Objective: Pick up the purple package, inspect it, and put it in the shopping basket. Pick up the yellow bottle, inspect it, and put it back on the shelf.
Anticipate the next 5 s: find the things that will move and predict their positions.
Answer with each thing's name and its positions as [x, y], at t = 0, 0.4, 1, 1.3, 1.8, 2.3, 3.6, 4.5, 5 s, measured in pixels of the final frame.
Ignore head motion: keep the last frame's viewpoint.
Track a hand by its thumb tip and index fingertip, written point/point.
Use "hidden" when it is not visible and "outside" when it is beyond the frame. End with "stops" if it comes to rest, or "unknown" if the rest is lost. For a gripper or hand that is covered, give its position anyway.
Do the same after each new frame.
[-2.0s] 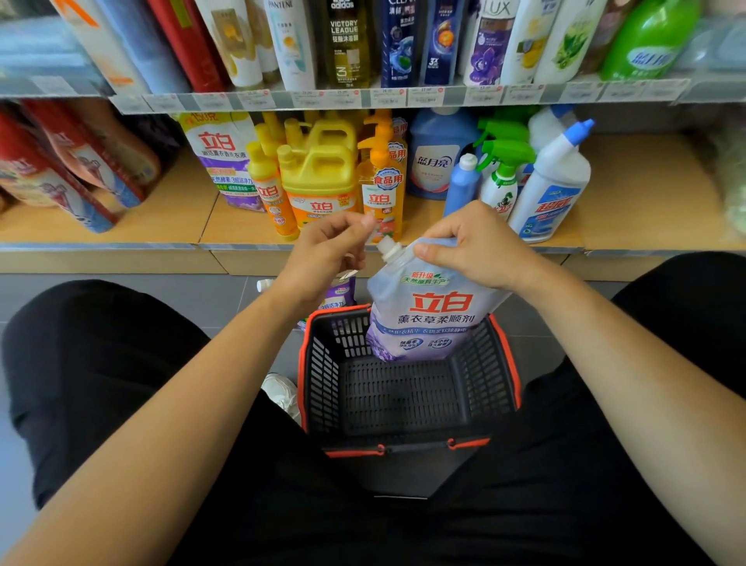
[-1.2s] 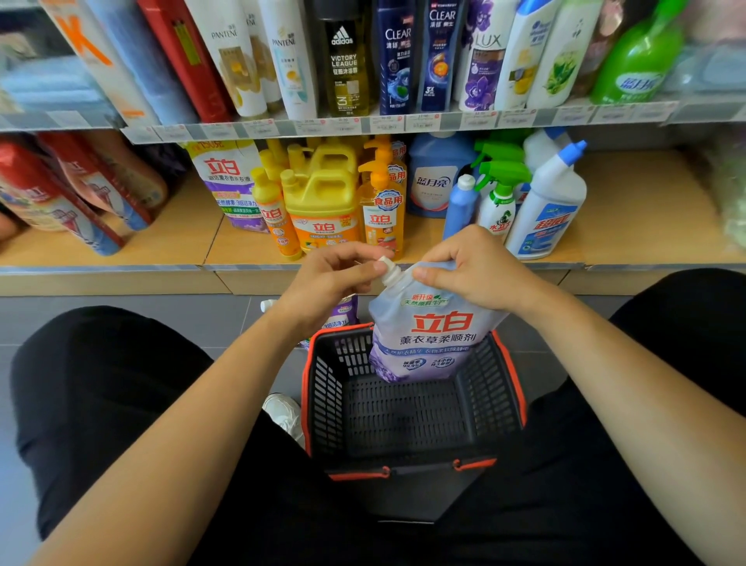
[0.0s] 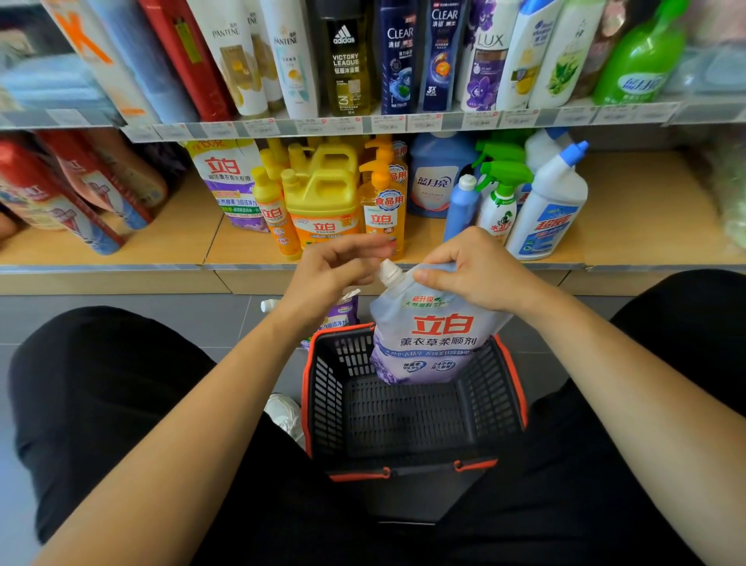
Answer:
pale lavender fabric softener pouch: [432, 329] [431, 328] [429, 331] [431, 327] [389, 305] [385, 310] [413, 396] [412, 380] [412, 380]
small white screw cap: [388, 271] [386, 273] [382, 268] [389, 257] [354, 233] [340, 247] [403, 339] [401, 332] [401, 332]
left hand: [376, 265]/[387, 249] [380, 280]/[389, 254] [381, 268]/[386, 260] [396, 288]/[393, 284] [363, 259]/[367, 262] [351, 269]/[358, 279] [393, 363]/[399, 354] [257, 217]/[259, 224] [221, 188]/[201, 183]
right hand: [416, 272]/[412, 275] [415, 273]/[410, 274] [411, 273]/[411, 280] [417, 263]/[416, 270] [463, 290]/[453, 268] [451, 275]/[452, 269] [459, 353]/[464, 347] [303, 216]/[304, 186] [249, 176]/[255, 164]

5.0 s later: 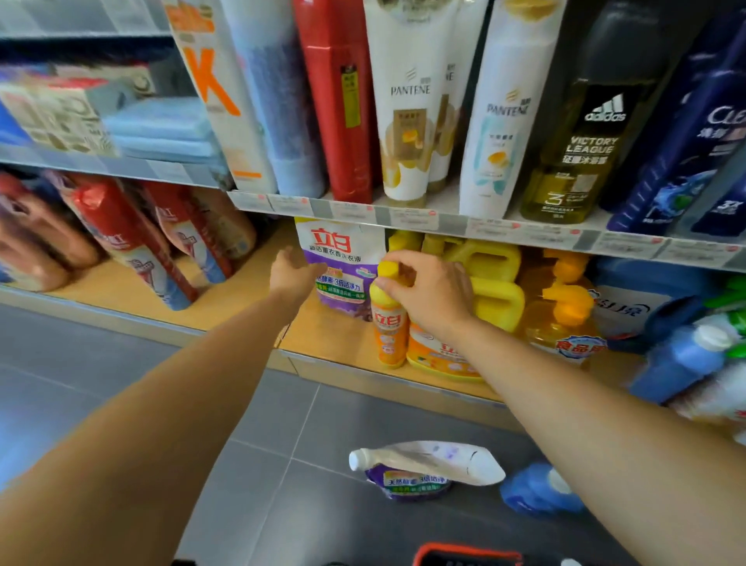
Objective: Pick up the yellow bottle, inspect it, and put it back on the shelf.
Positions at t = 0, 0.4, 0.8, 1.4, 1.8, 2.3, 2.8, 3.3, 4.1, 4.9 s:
purple detergent pouch with yellow top: [343, 264] [344, 267] [339, 282] [270, 335] [334, 445] outside outside outside outside outside
left hand: [323, 266]/[299, 253] [324, 255]/[306, 240] [313, 272]/[306, 269] [252, 281]/[242, 294] [285, 334]/[275, 342] outside/[729, 556] outside outside outside [561, 533]/[563, 529]
right hand: [374, 275]/[383, 257] [378, 275]/[386, 259] [381, 276]/[386, 259] [382, 293]/[386, 259] [414, 331]/[417, 243] outside outside outside outside outside

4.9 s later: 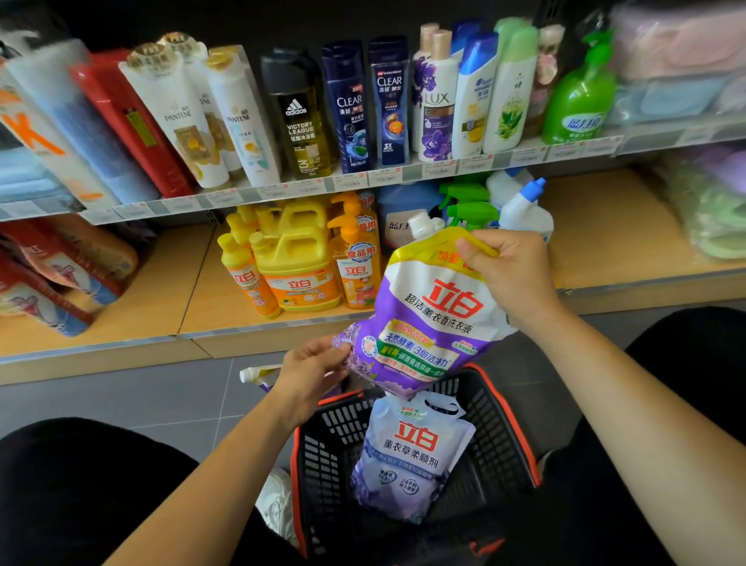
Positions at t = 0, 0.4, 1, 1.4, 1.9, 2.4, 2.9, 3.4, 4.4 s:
purple detergent pouch with yellow top: [431, 313] [417, 294] [410, 356] [420, 327] [430, 332] [451, 303] [456, 287] [449, 309] [446, 284]
left hand: [348, 350]/[350, 348] [345, 291]/[344, 297] [405, 285]/[406, 279] [390, 296]/[394, 300] [405, 304]/[412, 306] [425, 344]/[424, 289] [394, 324]/[389, 313] [415, 378]/[403, 312] [383, 320]/[384, 307]
right hand: [459, 236]/[453, 253] [492, 244]/[490, 245] [413, 300]/[403, 295] [444, 273]/[433, 264] [452, 267]/[439, 258] [464, 246]/[458, 232] [489, 224]/[481, 214] [473, 236]/[463, 226] [493, 223]/[492, 216]

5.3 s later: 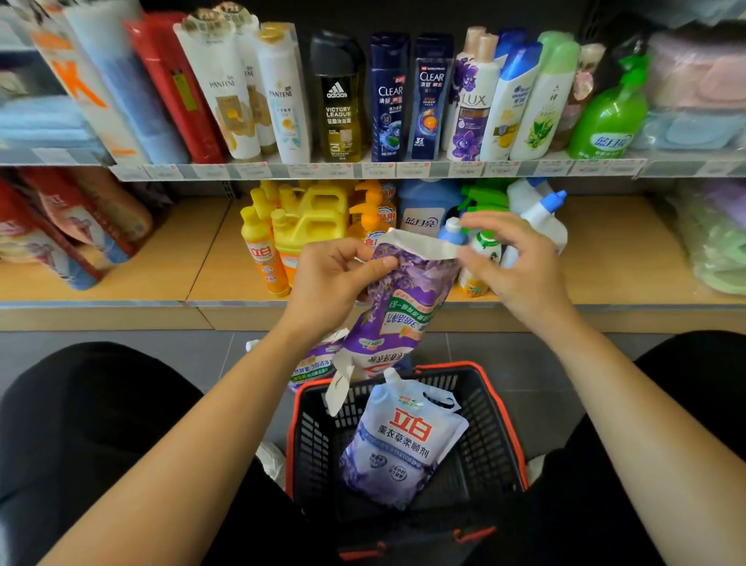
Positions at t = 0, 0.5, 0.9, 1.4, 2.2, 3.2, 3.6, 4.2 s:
purple detergent pouch with yellow top: [394, 309] [410, 324] [411, 278] [281, 265] [134, 284] [171, 233] [178, 224] [183, 199]
left hand: [389, 260]/[384, 270] [372, 310]/[369, 278] [335, 343]/[340, 336] [200, 248]/[203, 250] [141, 237]/[141, 241] [207, 258]/[184, 247] [217, 257]/[203, 255] [245, 312]/[246, 308]
right hand: [459, 249]/[461, 224] [417, 271]/[423, 266] [438, 227]/[442, 229] [377, 228]/[391, 251] [175, 265]/[187, 273] [196, 227]/[203, 227] [207, 212]/[205, 217] [244, 280]/[227, 247]

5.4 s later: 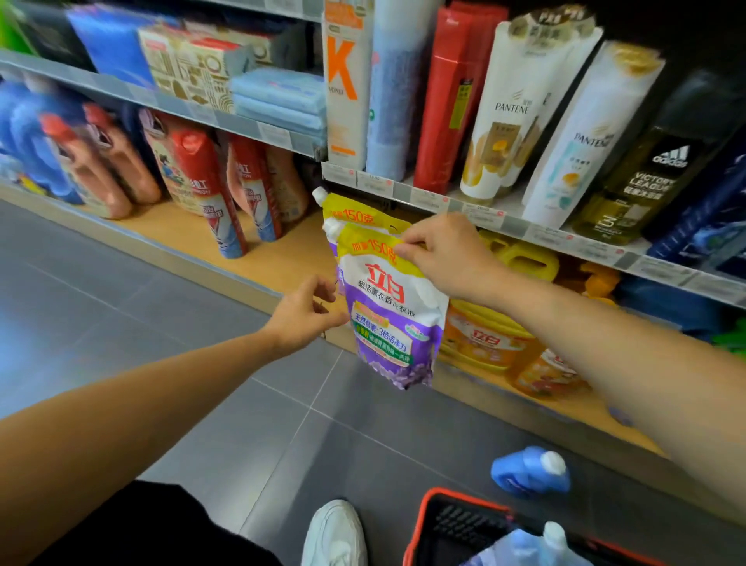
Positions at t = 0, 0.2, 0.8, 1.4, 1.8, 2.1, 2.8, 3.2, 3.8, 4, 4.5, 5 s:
purple detergent pouch with yellow top: [390, 303] [367, 270] [366, 260] [361, 265] [359, 272] stops
slim yellow bottle with orange label: [429, 294] [429, 294] [429, 294] [429, 294] [436, 296] [431, 299] [561, 353] outside outside outside [722, 458] [744, 457]
left hand: [351, 313]/[335, 292] [373, 330]/[336, 276] [379, 295]/[333, 254] [421, 304]/[397, 281] [438, 306]/[423, 282] [428, 310]/[416, 283] [525, 325]/[501, 289] [636, 326]/[623, 309] [620, 362]/[595, 344] [580, 362]/[592, 356] [587, 350]/[566, 327] [632, 371]/[592, 328]
right hand: [395, 245]/[419, 265] [372, 211]/[392, 228] [374, 229]/[383, 242] [463, 292]/[462, 259] [489, 298]/[497, 271] [489, 298]/[498, 271] [491, 410]/[500, 337] [613, 492]/[642, 425] [653, 519]/[670, 469] [676, 506]/[668, 473] [661, 484]/[634, 451] [680, 461]/[617, 447]

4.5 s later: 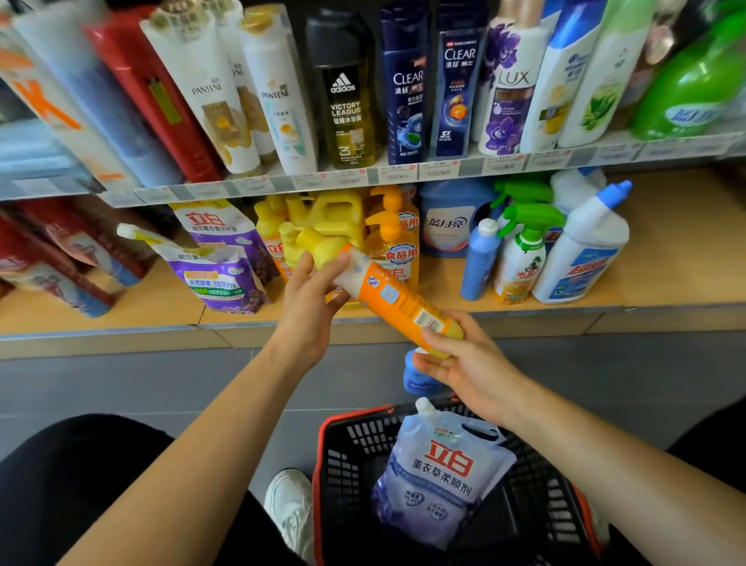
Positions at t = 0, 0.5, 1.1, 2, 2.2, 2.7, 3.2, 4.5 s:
slim yellow bottle with orange label: [386, 294] [382, 288] [419, 315] [419, 310] [422, 309] [426, 302] stops
left hand: [345, 259]/[339, 248] [360, 261]/[346, 240] [400, 281]/[396, 250] [386, 298]/[383, 270] [388, 304]/[372, 283] [393, 297]/[380, 270] [385, 282]/[388, 244] [418, 305]/[410, 268]
right hand: [421, 331]/[422, 317] [430, 309]/[409, 320] [405, 338]/[409, 291] [420, 342]/[415, 283] [425, 341]/[417, 283] [427, 334]/[421, 277] [423, 333]/[426, 276] [427, 330]/[428, 273]

